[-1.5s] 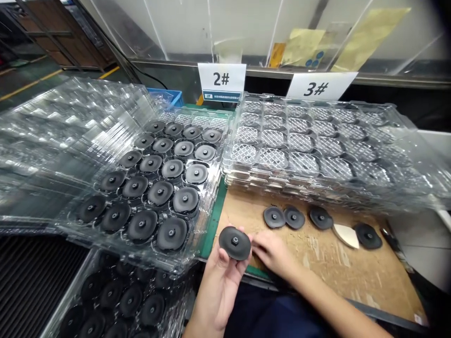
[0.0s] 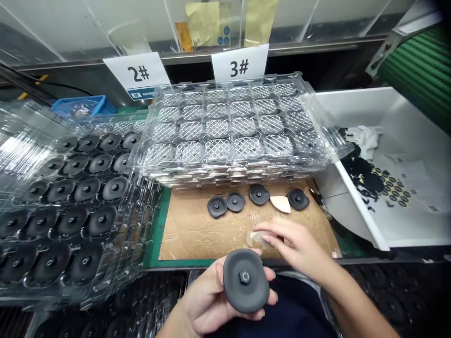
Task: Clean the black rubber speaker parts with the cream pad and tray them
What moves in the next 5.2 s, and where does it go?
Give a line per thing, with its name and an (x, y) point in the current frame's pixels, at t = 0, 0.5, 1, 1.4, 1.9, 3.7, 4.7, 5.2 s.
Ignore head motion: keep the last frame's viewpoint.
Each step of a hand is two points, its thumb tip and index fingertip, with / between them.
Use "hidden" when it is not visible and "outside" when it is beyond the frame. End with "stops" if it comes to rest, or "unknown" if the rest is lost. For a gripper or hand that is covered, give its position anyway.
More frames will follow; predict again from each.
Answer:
black rubber speaker part: (245, 280) (244, 268) (224, 251) (199, 249) (196, 248) (226, 283) (214, 268) (215, 278)
cream triangular pad: (256, 239) (220, 265) (196, 276) (235, 249) (196, 268) (220, 270) (205, 291) (235, 268)
left hand: (226, 266)/(257, 256) (241, 269)/(248, 238) (222, 260)/(228, 236) (184, 265)/(198, 225) (194, 254)/(196, 229) (221, 293)/(230, 244) (207, 311)/(212, 237) (200, 308)/(217, 244)
right hand: (263, 235)/(252, 233) (254, 272)/(227, 272) (217, 276)/(196, 274) (241, 245)/(235, 243) (195, 264)/(178, 262) (249, 282)/(217, 280) (229, 306)/(203, 295) (248, 279)/(226, 263)

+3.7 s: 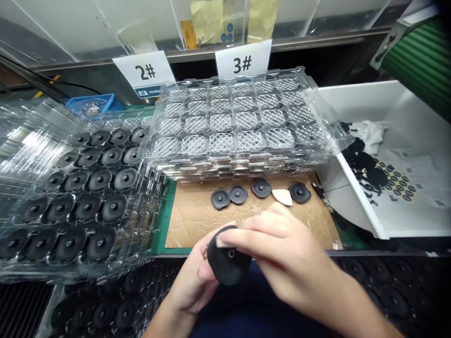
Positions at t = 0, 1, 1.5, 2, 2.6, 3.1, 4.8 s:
black rubber speaker part: (229, 255) (219, 242) (219, 249) (218, 276) (200, 266) (192, 244) (220, 265)
cream triangular pad: (224, 241) (211, 255) (239, 240) (202, 249) (226, 226) (208, 221) (204, 226)
left hand: (224, 261)/(233, 225) (212, 274)/(216, 218) (206, 270)/(221, 224) (216, 252)/(240, 255) (195, 267)/(219, 243) (178, 256)/(200, 223) (208, 279)/(231, 236)
right hand: (250, 252)/(221, 249) (231, 269)/(209, 258) (249, 251)/(229, 237) (215, 253)/(201, 256) (229, 236)/(214, 226) (220, 224)/(206, 219) (224, 243)/(205, 235)

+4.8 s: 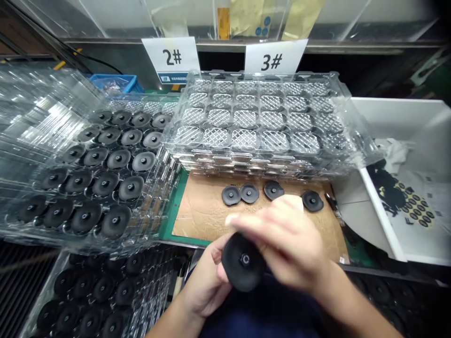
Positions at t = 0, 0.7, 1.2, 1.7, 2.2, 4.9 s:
black rubber speaker part: (243, 261) (282, 237) (306, 234) (333, 253) (345, 281) (270, 266)
cream triangular pad: (233, 221) (262, 227) stops
left hand: (235, 273)/(251, 235) (286, 269)/(251, 203) (303, 253)/(292, 200) (347, 281)/(313, 208) (351, 310)/(328, 226) unknown
right hand: (253, 240)/(232, 230) (292, 230)/(280, 220) (327, 244)/(320, 231) (354, 266)/(345, 252) (364, 298)/(356, 290) (252, 270)/(251, 240)

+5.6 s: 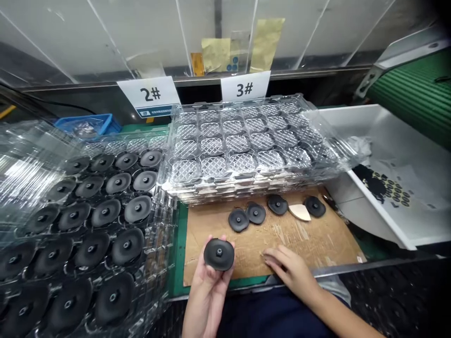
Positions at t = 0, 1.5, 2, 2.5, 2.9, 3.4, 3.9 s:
black rubber speaker part: (218, 254) (296, 285) (273, 266) (262, 253) (284, 287) (292, 293) (287, 306)
cream triangular pad: (266, 257) (278, 246) (287, 242) (255, 258) (278, 251) (297, 246) (262, 296)
left hand: (209, 262)/(210, 238) (300, 288)/(281, 252) (265, 279)/(260, 240) (266, 275)/(255, 246) (271, 301)/(266, 250) (279, 311)/(277, 255) (278, 302)/(267, 255)
right hand: (269, 257)/(263, 251) (299, 258)/(278, 251) (290, 247)/(280, 235) (290, 279)/(264, 261) (307, 244)/(287, 244) (304, 256)/(289, 243) (310, 293)/(282, 300)

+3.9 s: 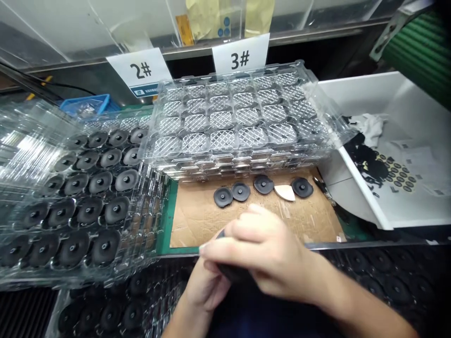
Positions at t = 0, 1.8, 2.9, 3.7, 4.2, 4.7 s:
black rubber speaker part: (233, 261) (235, 271) (259, 290) (223, 230) (207, 242) (190, 255)
cream triangular pad: (204, 249) (209, 263) (238, 263) (229, 252) (215, 217) (182, 221)
left hand: (220, 255)/(230, 223) (232, 244)/(242, 231) (246, 242)/(271, 258) (229, 240)/(224, 211) unknown
right hand: (246, 249)/(219, 252) (231, 266)/(214, 273) (257, 274)/(240, 266) (229, 245)/(211, 236) (237, 238)/(219, 232) (188, 224)/(175, 223)

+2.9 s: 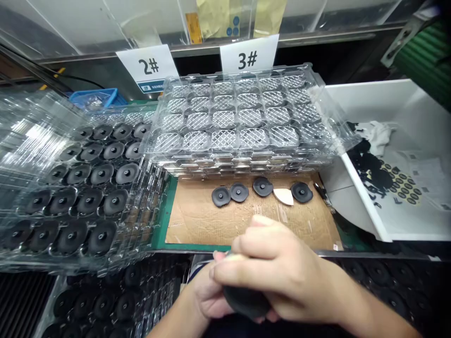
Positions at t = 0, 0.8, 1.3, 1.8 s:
black rubber speaker part: (247, 291) (215, 229) (198, 240) (181, 252)
cream triangular pad: (227, 263) (219, 251) (208, 216) (176, 218)
left hand: (238, 242)/(262, 261) (220, 239)/(218, 210) unknown
right hand: (245, 275)/(228, 266) (220, 244)/(203, 234) (227, 237)/(210, 230) (182, 221)/(169, 219)

